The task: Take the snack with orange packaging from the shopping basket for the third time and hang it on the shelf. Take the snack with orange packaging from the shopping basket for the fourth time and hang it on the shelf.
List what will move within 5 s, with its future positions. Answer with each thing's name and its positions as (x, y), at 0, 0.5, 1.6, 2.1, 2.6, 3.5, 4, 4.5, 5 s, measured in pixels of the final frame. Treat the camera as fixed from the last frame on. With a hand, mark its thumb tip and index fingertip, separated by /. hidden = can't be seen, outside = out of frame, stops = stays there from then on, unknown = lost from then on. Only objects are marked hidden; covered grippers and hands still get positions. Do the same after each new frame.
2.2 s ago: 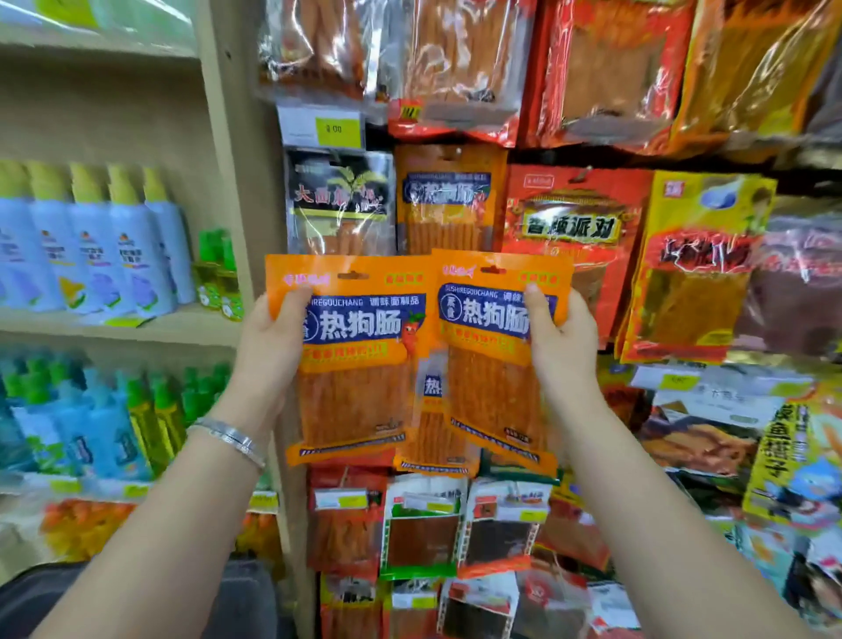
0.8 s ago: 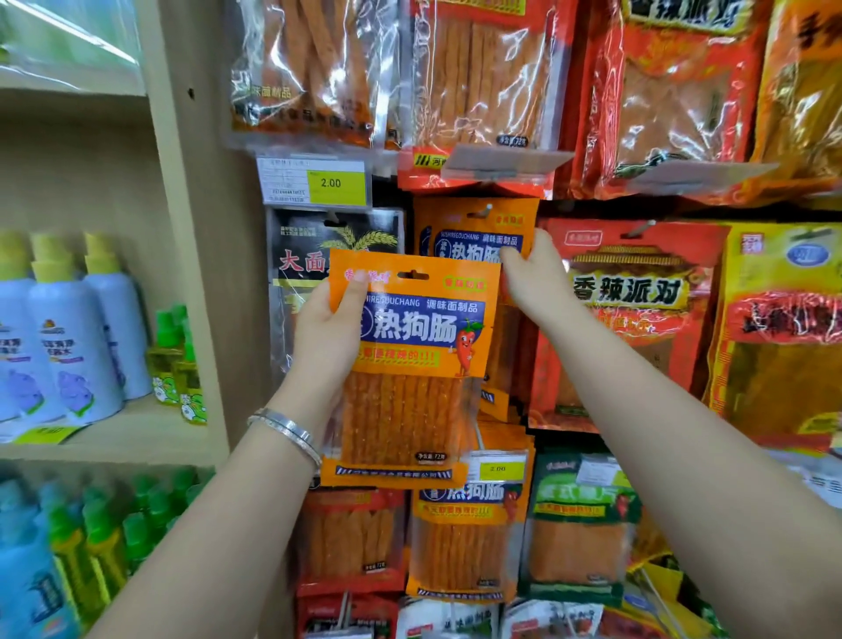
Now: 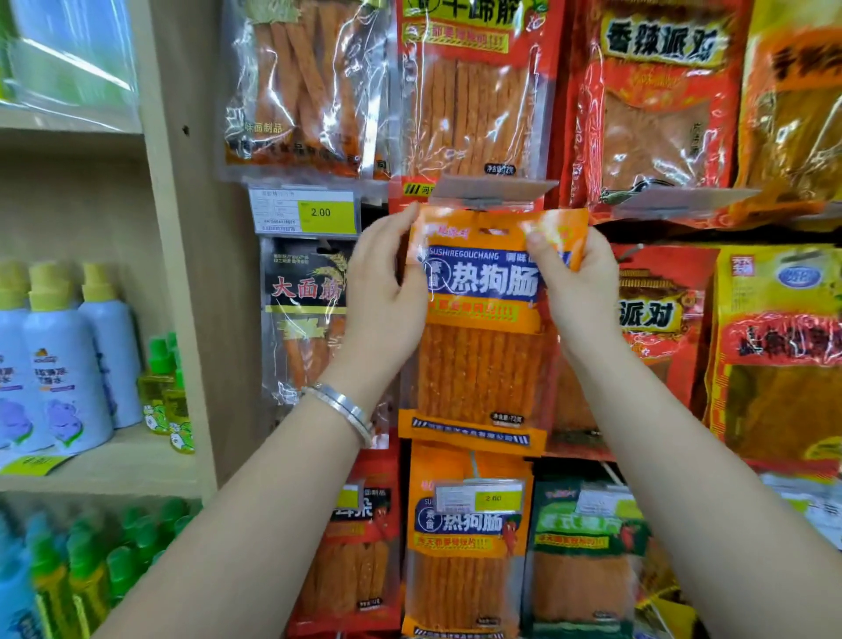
orange snack packets: (487, 329) (481, 336) (435, 432) stops
left hand: (411, 261)/(418, 205) (426, 255)/(430, 190) (398, 446)/(415, 420) outside outside outside outside outside outside
right hand: (530, 231)/(537, 238) (511, 239)/(519, 249) (485, 439)/(474, 434) outside outside outside outside outside outside

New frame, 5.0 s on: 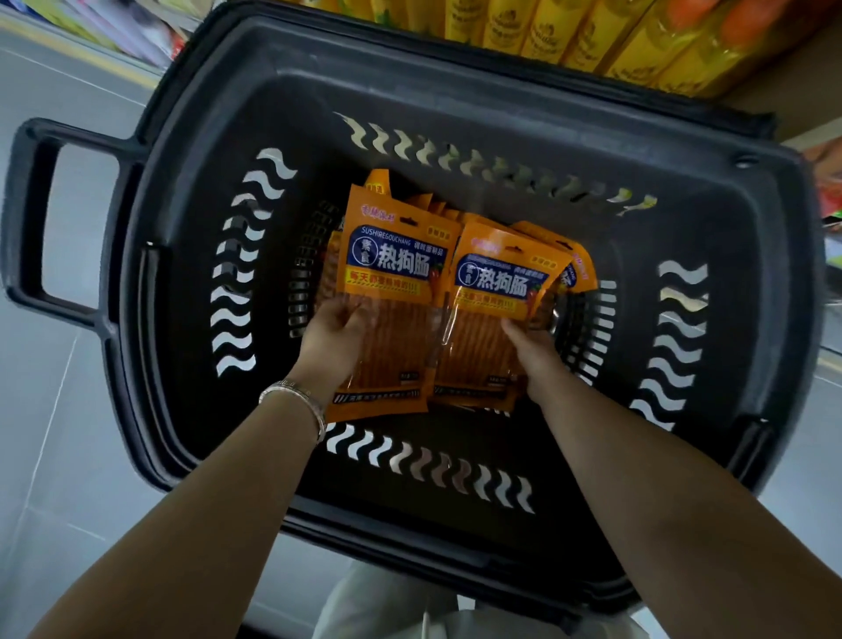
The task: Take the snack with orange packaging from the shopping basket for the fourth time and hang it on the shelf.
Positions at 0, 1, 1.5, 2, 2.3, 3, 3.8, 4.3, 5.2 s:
orange snack packets: (387, 303) (651, 560) hidden hidden hidden hidden hidden hidden hidden
orange snack packets: (489, 314) outside outside hidden hidden hidden hidden hidden hidden
left hand: (361, 299)/(365, 301) (565, 409)/(565, 409) unknown
right hand: (500, 311)/(502, 323) outside unknown

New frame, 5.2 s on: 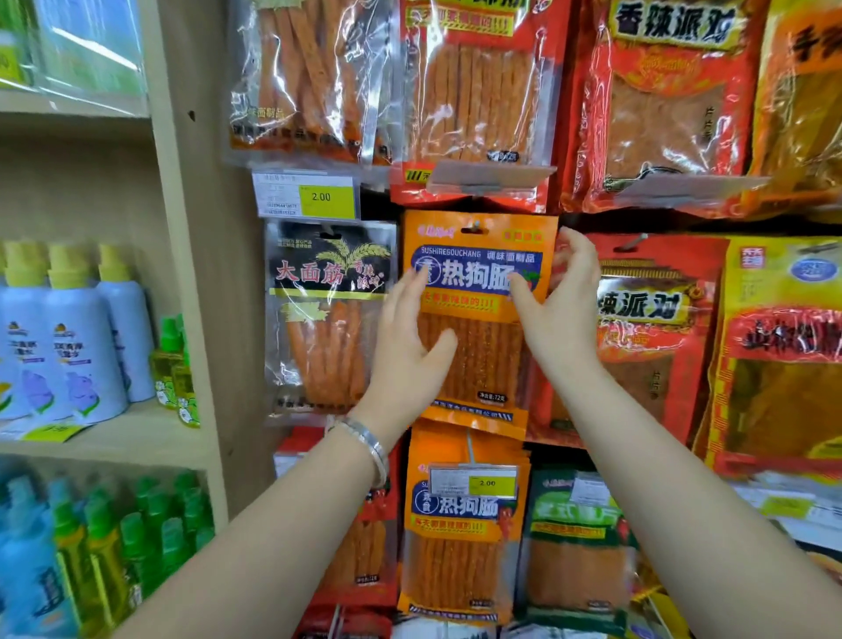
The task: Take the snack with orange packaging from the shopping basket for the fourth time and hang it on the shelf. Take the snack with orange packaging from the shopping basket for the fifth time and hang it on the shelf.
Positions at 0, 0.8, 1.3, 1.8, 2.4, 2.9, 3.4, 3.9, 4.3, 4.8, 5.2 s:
orange snack packets: (474, 320) (463, 296) (452, 312) stops
left hand: (446, 326)/(426, 263) (476, 368)/(441, 325) (414, 473)/(423, 456) outside outside outside outside outside outside outside outside
right hand: (515, 272)/(555, 235) (502, 324)/(487, 282) (501, 456)/(498, 435) outside outside outside outside outside outside outside outside

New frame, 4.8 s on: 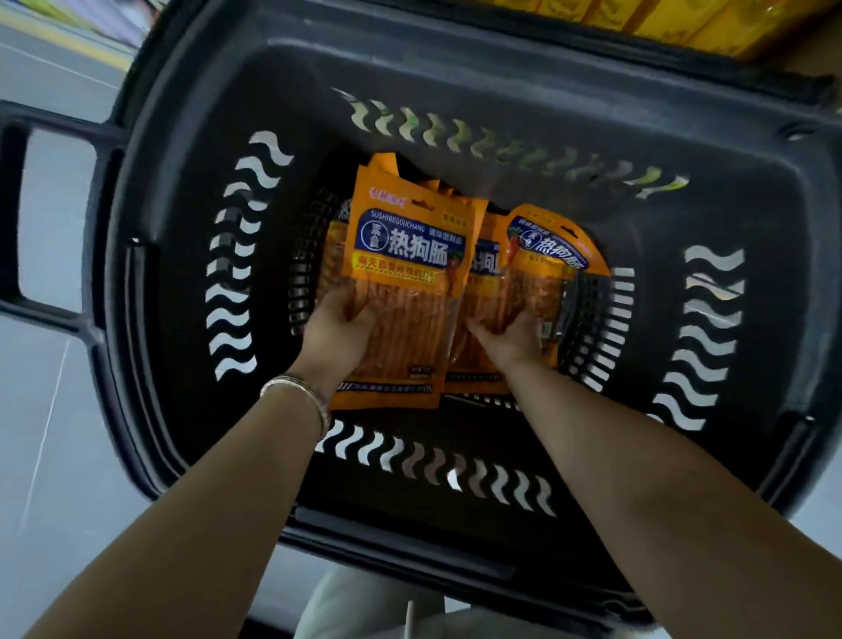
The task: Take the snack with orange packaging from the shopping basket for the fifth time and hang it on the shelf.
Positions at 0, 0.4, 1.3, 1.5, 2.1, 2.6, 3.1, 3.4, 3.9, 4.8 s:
orange snack packets: (401, 290) (397, 297) outside outside hidden hidden hidden hidden hidden hidden
orange snack packets: (533, 283) (557, 291) outside outside hidden hidden hidden hidden hidden hidden
right hand: (467, 316)/(525, 306) (530, 326)/(527, 327) outside unknown

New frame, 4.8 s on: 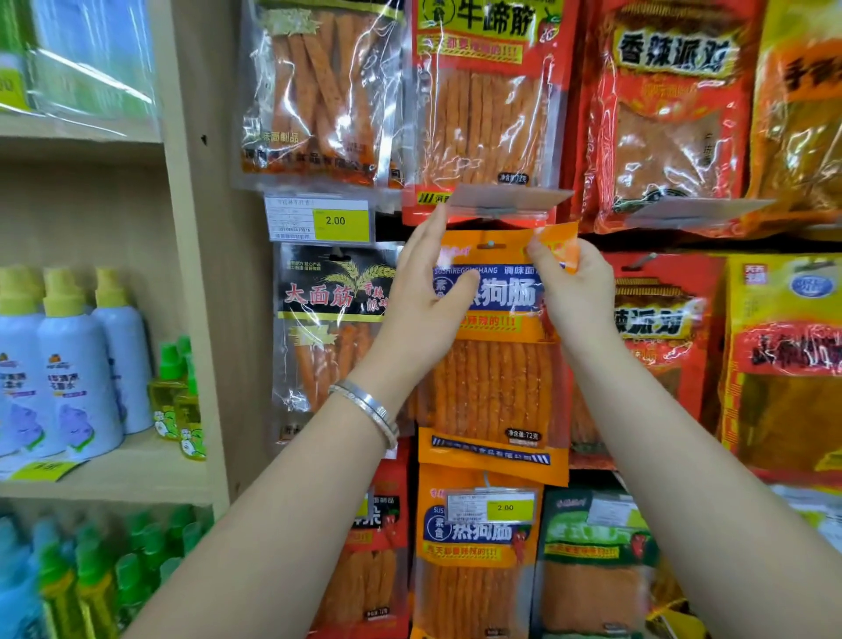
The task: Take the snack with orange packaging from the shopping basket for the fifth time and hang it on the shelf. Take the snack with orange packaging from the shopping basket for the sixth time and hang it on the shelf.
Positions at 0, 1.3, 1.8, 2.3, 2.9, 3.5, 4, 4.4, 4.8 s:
orange snack packets: (496, 353) (471, 332) (461, 392) stops
left hand: (471, 268)/(441, 200) (480, 416)/(461, 373) outside outside outside outside outside outside outside
right hand: (530, 236)/(531, 251) (510, 352)/(498, 323) outside outside outside outside outside outside outside

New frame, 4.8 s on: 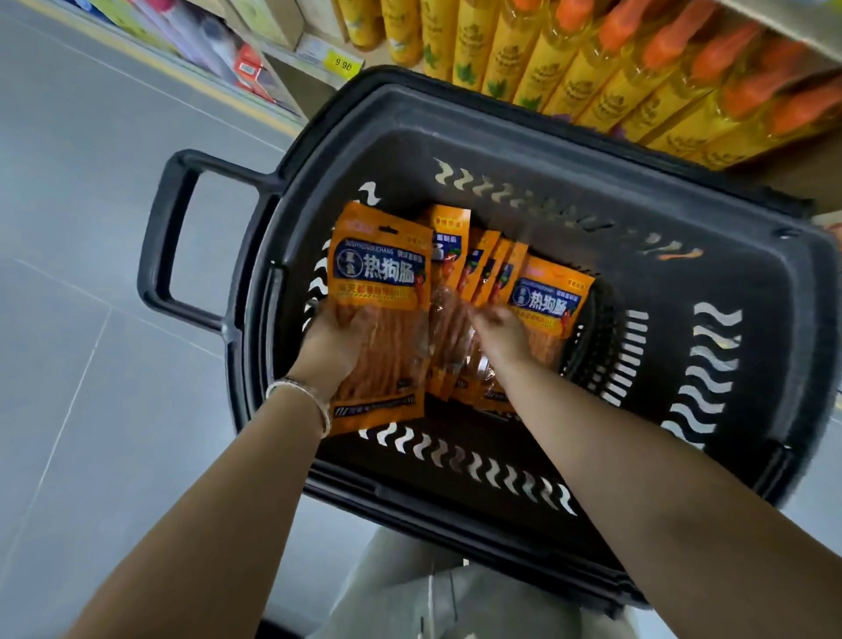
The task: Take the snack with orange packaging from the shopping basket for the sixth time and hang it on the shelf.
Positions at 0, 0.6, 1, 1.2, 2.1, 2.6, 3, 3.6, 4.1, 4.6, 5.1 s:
orange snack packets: (378, 316) (390, 311) (459, 322) (581, 329) hidden hidden hidden hidden hidden hidden hidden
orange snack packets: (480, 316) (506, 331) (649, 411) outside hidden hidden hidden hidden hidden hidden hidden
left hand: (368, 300)/(357, 297) (371, 299)/(375, 306) (455, 304)/(432, 300) (641, 337)/(589, 303) unknown
right hand: (471, 306)/(475, 310) (520, 331)/(526, 316) (708, 387)/(696, 378) outside unknown

